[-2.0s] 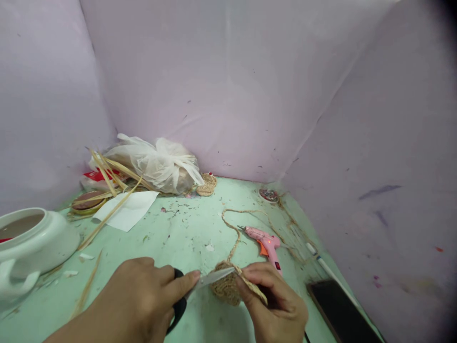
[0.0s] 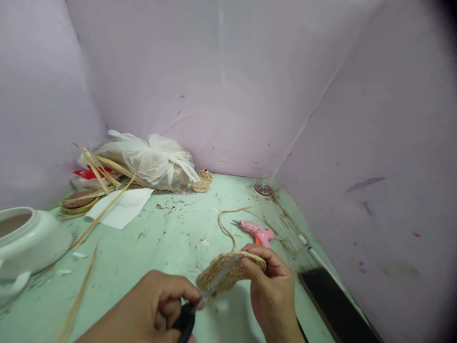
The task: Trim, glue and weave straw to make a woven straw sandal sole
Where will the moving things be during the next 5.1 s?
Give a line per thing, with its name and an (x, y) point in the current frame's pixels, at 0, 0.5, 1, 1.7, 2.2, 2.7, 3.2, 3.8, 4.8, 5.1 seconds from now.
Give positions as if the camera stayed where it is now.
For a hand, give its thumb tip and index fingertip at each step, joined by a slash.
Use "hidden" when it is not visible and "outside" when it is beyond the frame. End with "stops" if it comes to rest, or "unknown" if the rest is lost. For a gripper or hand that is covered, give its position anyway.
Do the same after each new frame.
black-handled scissors: (198, 304) (171, 242) (167, 242) (168, 244) (168, 245) (182, 269) (184, 263) (175, 244) stops
woven straw sandal sole: (227, 271) (231, 267) (227, 258) (217, 265) (213, 271) (206, 284) (205, 282) (213, 290) (218, 272) (218, 269)
left hand: (187, 335)/(198, 309) (174, 256)/(173, 247) (166, 255)/(166, 244) (163, 256)/(166, 247) (169, 257)/(168, 249) (198, 274)/(189, 266) (199, 272)/(190, 260) (186, 252)/(181, 242) (188, 260)/(184, 248) (188, 260)/(184, 247)
right hand: (243, 259)/(249, 252) (248, 243)/(251, 240) (244, 246)/(246, 245) (235, 256)/(236, 249) (234, 255)/(233, 247) (238, 249)/(232, 251) (225, 259)/(222, 251) (232, 272)/(231, 257) (235, 262)/(238, 249) (233, 259)/(234, 246)

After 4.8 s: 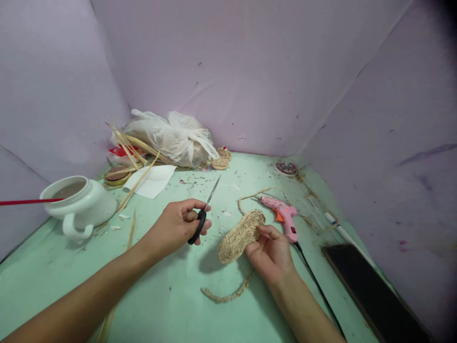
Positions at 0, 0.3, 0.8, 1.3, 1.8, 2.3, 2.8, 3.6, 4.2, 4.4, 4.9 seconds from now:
black-handled scissors: (204, 210) (204, 210) (206, 218) (227, 252) (225, 249) (226, 247) (224, 245) stops
woven straw sandal sole: (241, 236) (240, 234) (243, 233) (278, 271) (277, 273) (279, 273) (273, 269) (263, 268) (263, 267) (263, 267) (265, 270)
left hand: (215, 221)/(209, 214) (215, 222)/(209, 213) (218, 224)/(212, 221) (241, 255)/(233, 252) (241, 253)/(231, 249) (240, 255)/(230, 247) (238, 253)/(228, 246) (237, 251)/(226, 244) stops
right hand: (258, 229)/(261, 219) (255, 227)/(257, 215) (261, 226)/(265, 215) (265, 220)/(266, 219) (261, 220)/(262, 214) (268, 223)/(266, 215) (268, 222)/(263, 218) (267, 225)/(263, 222) stops

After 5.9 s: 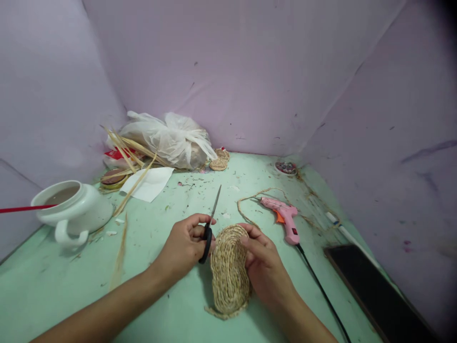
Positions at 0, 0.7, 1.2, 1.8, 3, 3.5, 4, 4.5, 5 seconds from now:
black-handled scissors: (209, 225) (222, 242) (218, 241) (208, 229) (212, 259) (210, 251) (205, 255) (202, 225) (202, 222)
woven straw sandal sole: (230, 270) (231, 276) (233, 264) (229, 264) (247, 253) (242, 255) (240, 256) (235, 257) (219, 257)
left hand: (221, 245)/(214, 225) (230, 271)/(228, 245) (219, 261)/(223, 242) (212, 250)/(217, 229) (222, 252)/(229, 266) (226, 254)/(224, 260) (213, 269)/(214, 264) (214, 239)/(207, 229) (212, 235)/(205, 223)
right hand: (240, 237)/(239, 230) (250, 262)/(251, 255) (247, 281)/(257, 271) (250, 277)/(260, 265) (256, 224)/(261, 220) (248, 225)/(249, 219) (245, 226)/(247, 221) (244, 226)/(243, 222) (233, 232)/(227, 226)

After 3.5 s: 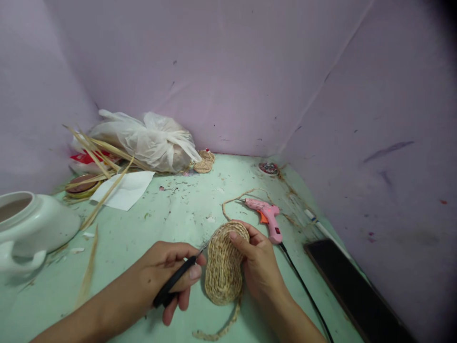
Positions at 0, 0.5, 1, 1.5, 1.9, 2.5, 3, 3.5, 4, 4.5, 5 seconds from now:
black-handled scissors: (190, 264) (186, 268) (183, 234) (184, 230) (184, 230) (177, 220) (182, 224) stops
woven straw sandal sole: (225, 262) (223, 264) (218, 265) (202, 266) (202, 267) (207, 266) (203, 262) stops
left hand: (206, 266)/(206, 271) (193, 283)/(196, 276) (195, 248)/(189, 238) (194, 243)/(188, 231) (193, 247)/(188, 230) (195, 236)/(183, 220) (195, 240)/(187, 224) (196, 238)/(188, 223) (192, 238)/(187, 223) stops
right hand: (231, 231)/(233, 223) (229, 231)/(231, 225) (227, 232)/(226, 227) (216, 239)/(210, 232) (210, 243)/(210, 234) (208, 251)/(208, 232) (214, 239)/(213, 237) (215, 241)/(214, 240) (218, 238)/(214, 236) (219, 239)/(215, 236) (218, 243)/(216, 241)

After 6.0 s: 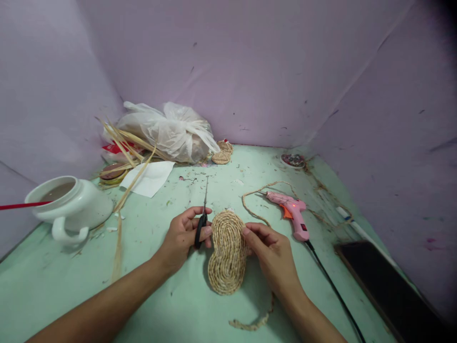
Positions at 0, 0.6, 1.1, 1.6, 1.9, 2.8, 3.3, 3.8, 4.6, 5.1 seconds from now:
black-handled scissors: (204, 214) (207, 217) (206, 216) (209, 220) (210, 214) (206, 215) (209, 218) (205, 215) (211, 249) (209, 250)
woven straw sandal sole: (228, 252) (229, 258) (229, 268) (230, 269) (206, 263) (218, 266) (219, 273) (224, 258) (241, 256) (240, 258)
left hand: (213, 228)/(209, 213) (217, 234)/(211, 217) (217, 232)/(210, 216) (219, 234)/(212, 218) (218, 235)/(212, 221) (217, 231)/(209, 214) (218, 235)/(213, 218) (217, 229)/(210, 218) (193, 268)/(209, 257) (190, 272)/(208, 255)
right hand: (241, 228)/(238, 230) (237, 234)/(238, 234) (232, 236)/(230, 235) (231, 240)/(228, 236) (230, 252)/(223, 239) (225, 248)/(229, 237) (231, 243)/(233, 246) (238, 234)/(240, 236) (243, 233)/(244, 229) (241, 235)/(245, 232)

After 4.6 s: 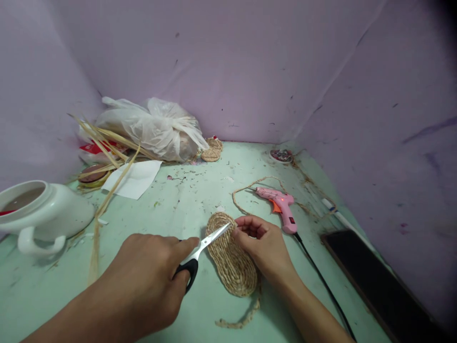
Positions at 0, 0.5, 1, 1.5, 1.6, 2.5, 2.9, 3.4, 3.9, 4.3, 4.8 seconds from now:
black-handled scissors: (199, 250) (197, 251) (193, 257) (194, 245) (195, 245) (203, 254) (203, 242) (207, 241) (211, 243) stops
woven straw sandal sole: (231, 254) (229, 257) (227, 260) (226, 278) (227, 279) (234, 255) (233, 255) (231, 263) (230, 264) (231, 263) (227, 255)
left hand: (180, 272)/(198, 258) (176, 276)/(197, 256) (172, 282)/(187, 279) (196, 242)/(201, 258) (194, 243)/(202, 258) (205, 242)/(215, 271) (194, 227)/(212, 260) (197, 236)/(218, 261) (199, 234)/(219, 256) (206, 236)/(222, 257) (204, 242)/(218, 261)
right hand: (232, 231)/(233, 227) (230, 233)/(234, 229) (228, 236)/(230, 232) (220, 257)/(223, 244) (220, 255)/(226, 247) (228, 238)/(237, 233) (230, 234)/(234, 235) (228, 237)/(226, 242) (228, 234)/(229, 240) (226, 232)/(230, 236) (227, 228)/(233, 228)

